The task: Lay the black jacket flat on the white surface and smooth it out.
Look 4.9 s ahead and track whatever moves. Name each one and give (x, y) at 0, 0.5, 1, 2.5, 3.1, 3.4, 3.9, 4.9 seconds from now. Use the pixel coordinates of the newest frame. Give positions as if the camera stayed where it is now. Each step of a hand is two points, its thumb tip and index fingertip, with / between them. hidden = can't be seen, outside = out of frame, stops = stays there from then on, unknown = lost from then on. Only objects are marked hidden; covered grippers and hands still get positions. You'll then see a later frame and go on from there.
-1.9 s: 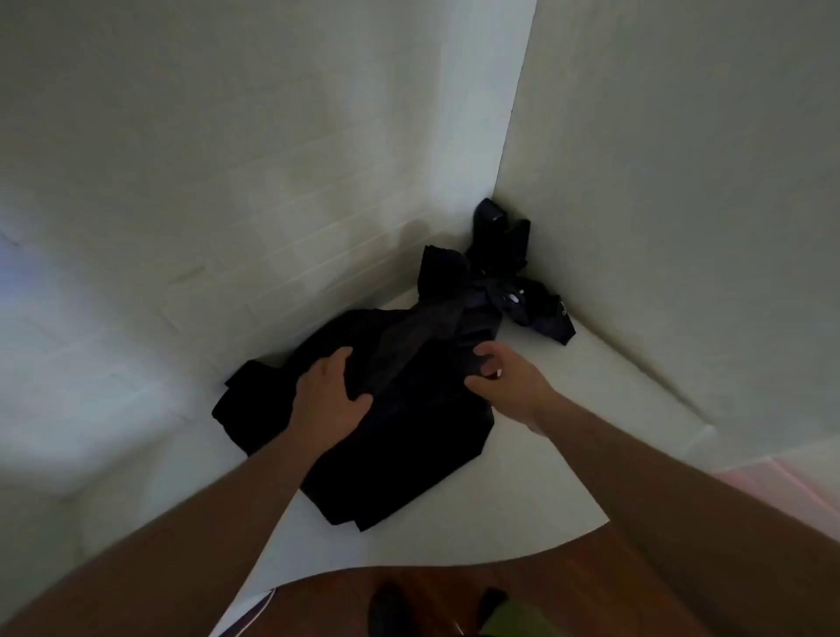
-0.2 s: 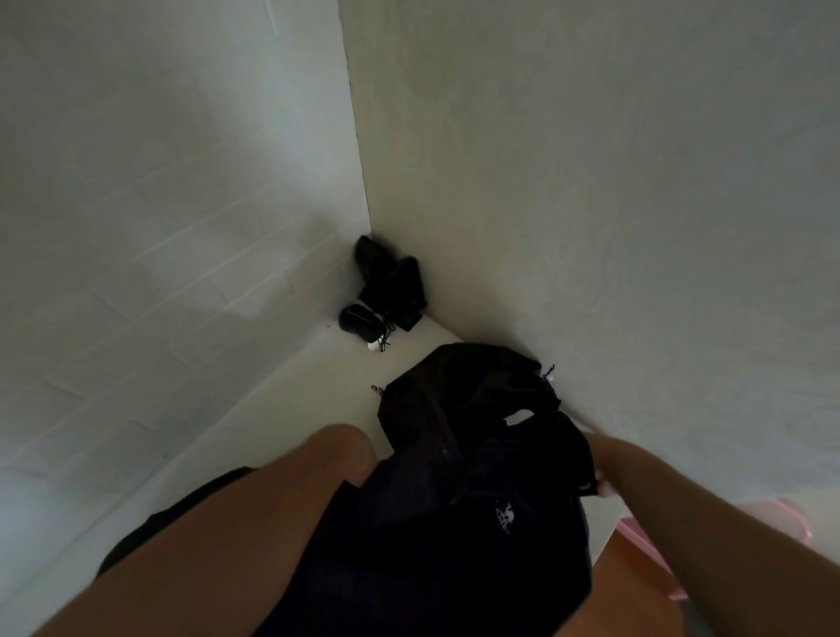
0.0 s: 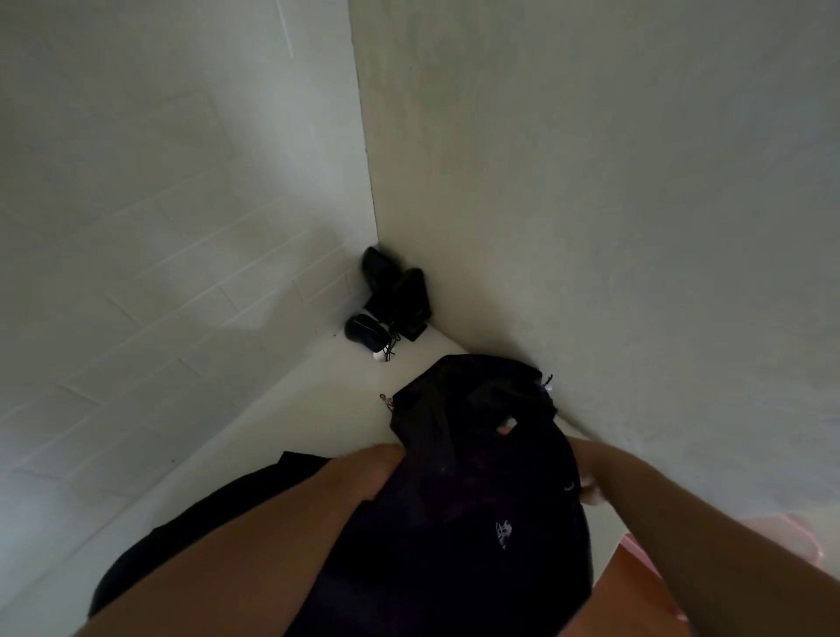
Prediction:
black jacket: hidden (328, 635) outside outside (319, 635) (326, 557) (339, 553) (348, 520)

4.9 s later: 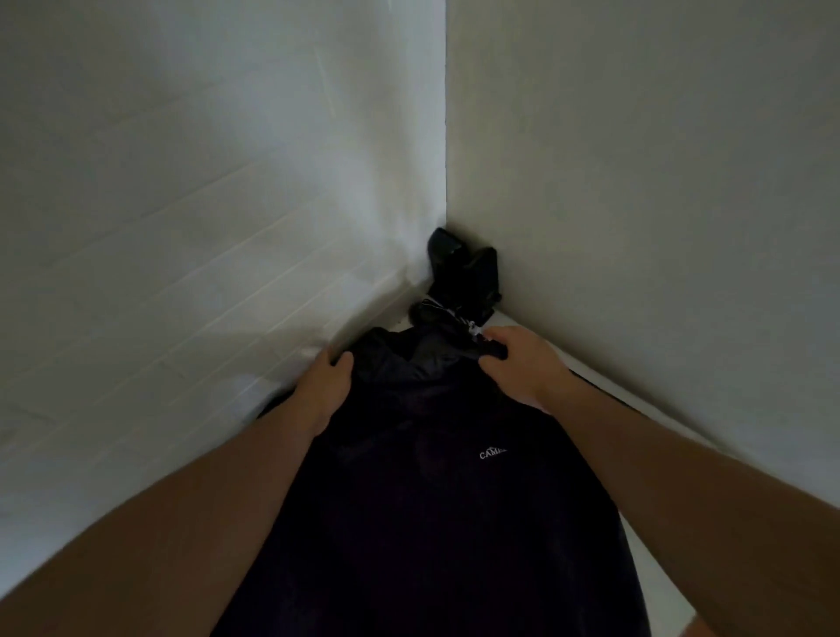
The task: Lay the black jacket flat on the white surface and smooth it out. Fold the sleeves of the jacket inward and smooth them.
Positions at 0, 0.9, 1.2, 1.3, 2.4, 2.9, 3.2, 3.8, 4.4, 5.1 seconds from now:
black jacket: (440, 506) (446, 451) (453, 459) (452, 459) (441, 527) (376, 605) (414, 556) (453, 489) (472, 469) (455, 495)
left hand: (348, 354)/(337, 355) (354, 350)/(335, 335) (360, 355)/(362, 351) (377, 356)/(363, 353) outside outside outside (426, 407)/(431, 351) (443, 418)/(432, 387) (463, 473)/(448, 468)
right hand: (484, 360)/(485, 337) (479, 321)/(466, 298) (481, 337)/(468, 310) (481, 342)/(456, 314) (343, 586)/(330, 581) outside/(220, 617) (324, 573)/(312, 552) (435, 397)/(433, 344) (468, 317)/(451, 316) (449, 318)/(438, 356)

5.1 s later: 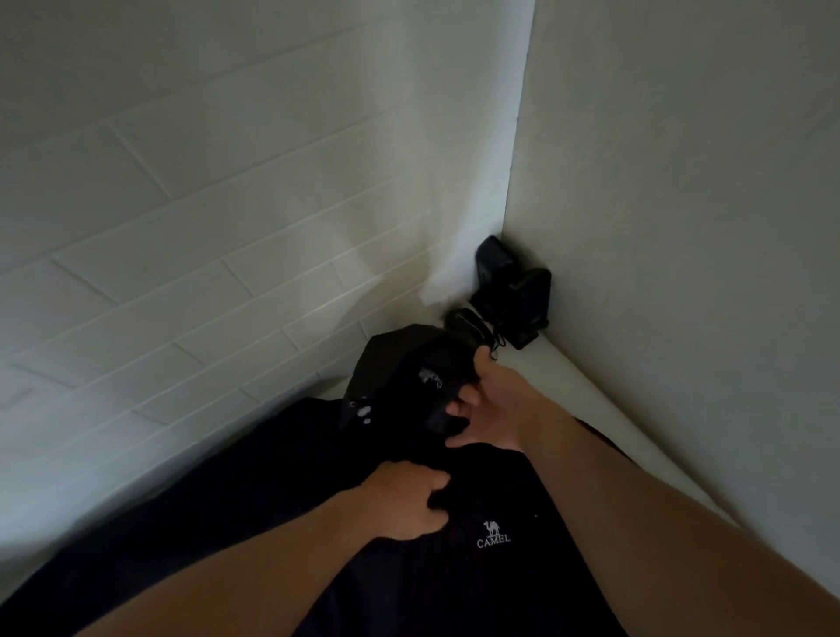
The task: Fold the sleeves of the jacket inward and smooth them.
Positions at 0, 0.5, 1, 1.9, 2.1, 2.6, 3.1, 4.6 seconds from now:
black jacket: (440, 545) (433, 562) (440, 557) (436, 562) (430, 564) (438, 555) (439, 544) (464, 528)
left hand: (455, 520)/(443, 506) (445, 497)/(437, 475) (416, 543)/(421, 475) (442, 517)/(421, 472) (368, 539)/(403, 490) (398, 406)/(396, 375) (370, 425)/(349, 422) (488, 391)/(471, 357)
right hand: (476, 346)/(454, 387) (445, 465)/(463, 482) (507, 508)/(535, 475) (485, 399)/(494, 386) (487, 391)/(490, 391) (470, 435)/(466, 365) (478, 419)/(505, 405) (743, 609)/(768, 592)

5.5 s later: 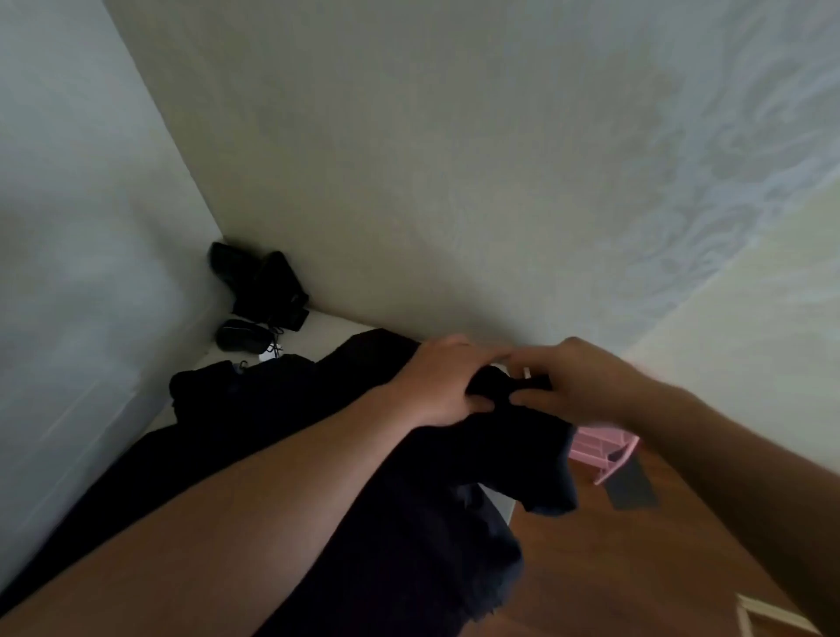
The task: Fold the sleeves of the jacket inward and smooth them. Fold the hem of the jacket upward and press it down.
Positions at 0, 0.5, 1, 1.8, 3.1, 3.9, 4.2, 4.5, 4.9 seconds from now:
black jacket: (354, 506) (349, 510) (338, 528) (332, 530) (331, 524) (331, 524) (331, 524) (331, 524) (318, 513)
left hand: (491, 398)/(511, 350) (436, 333)/(443, 326) (446, 358)/(463, 390) (208, 558)/(201, 502) (224, 501)/(191, 474) (236, 503)/(216, 466) (175, 524)/(164, 498) outside outside
right hand: (513, 401)/(518, 386) (749, 490)/(720, 470) (572, 363)/(552, 359) (389, 416)/(366, 383) (354, 430)/(354, 384) (340, 432)/(334, 395) (359, 430)/(359, 389) (226, 515)/(211, 489) outside

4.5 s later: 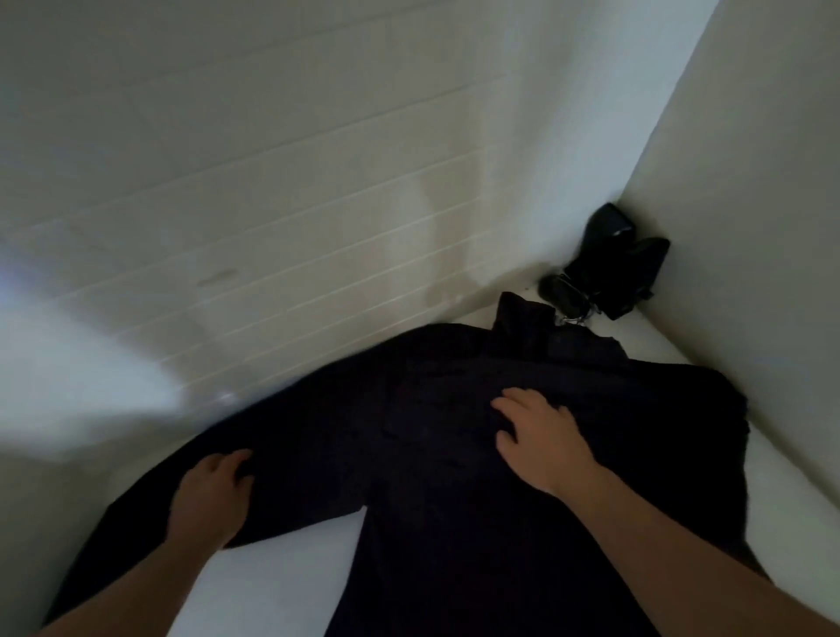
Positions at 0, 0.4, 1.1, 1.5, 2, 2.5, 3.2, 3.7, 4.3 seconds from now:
black jacket: (512, 493) (517, 476) (503, 457) (514, 472) (489, 492) (533, 496) (515, 482) stops
left hand: (241, 492)/(237, 469) (140, 522)/(103, 491) (163, 451)/(204, 465) (159, 434)/(176, 443) (371, 347)/(420, 357) (421, 476)/(409, 411) (514, 436)/(513, 402) (517, 430)/(514, 392) (475, 419)/(476, 389)
right hand: (499, 429)/(493, 399) (348, 495)/(342, 443) (221, 446)/(190, 420) (288, 416)/(268, 421) (376, 366)/(373, 358) (812, 331)/(779, 333) (597, 467)/(587, 430) (615, 453)/(609, 418) (732, 497)/(743, 461)

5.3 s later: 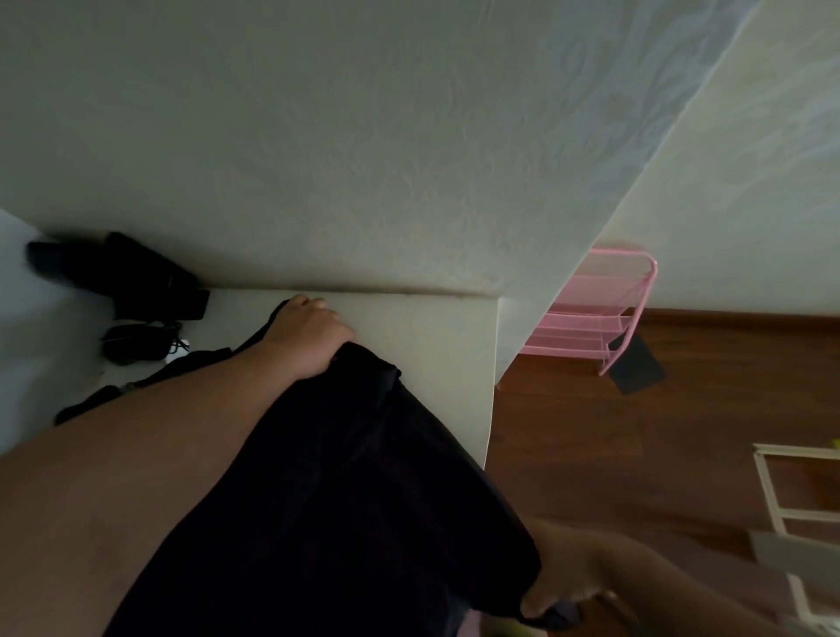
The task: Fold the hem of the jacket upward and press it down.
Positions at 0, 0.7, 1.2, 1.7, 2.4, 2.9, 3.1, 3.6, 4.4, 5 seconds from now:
black jacket: (322, 499) (291, 544) (273, 572) (273, 625) (242, 611) (242, 611) (242, 611) (242, 611) outside outside
left hand: (326, 350)/(341, 346) (269, 353)/(283, 338) (185, 448)/(206, 416) (187, 510)/(208, 450) (320, 499)/(299, 436) (267, 623)/(283, 586) outside/(374, 578) outside outside outside
right hand: (530, 608)/(498, 548) outside unknown

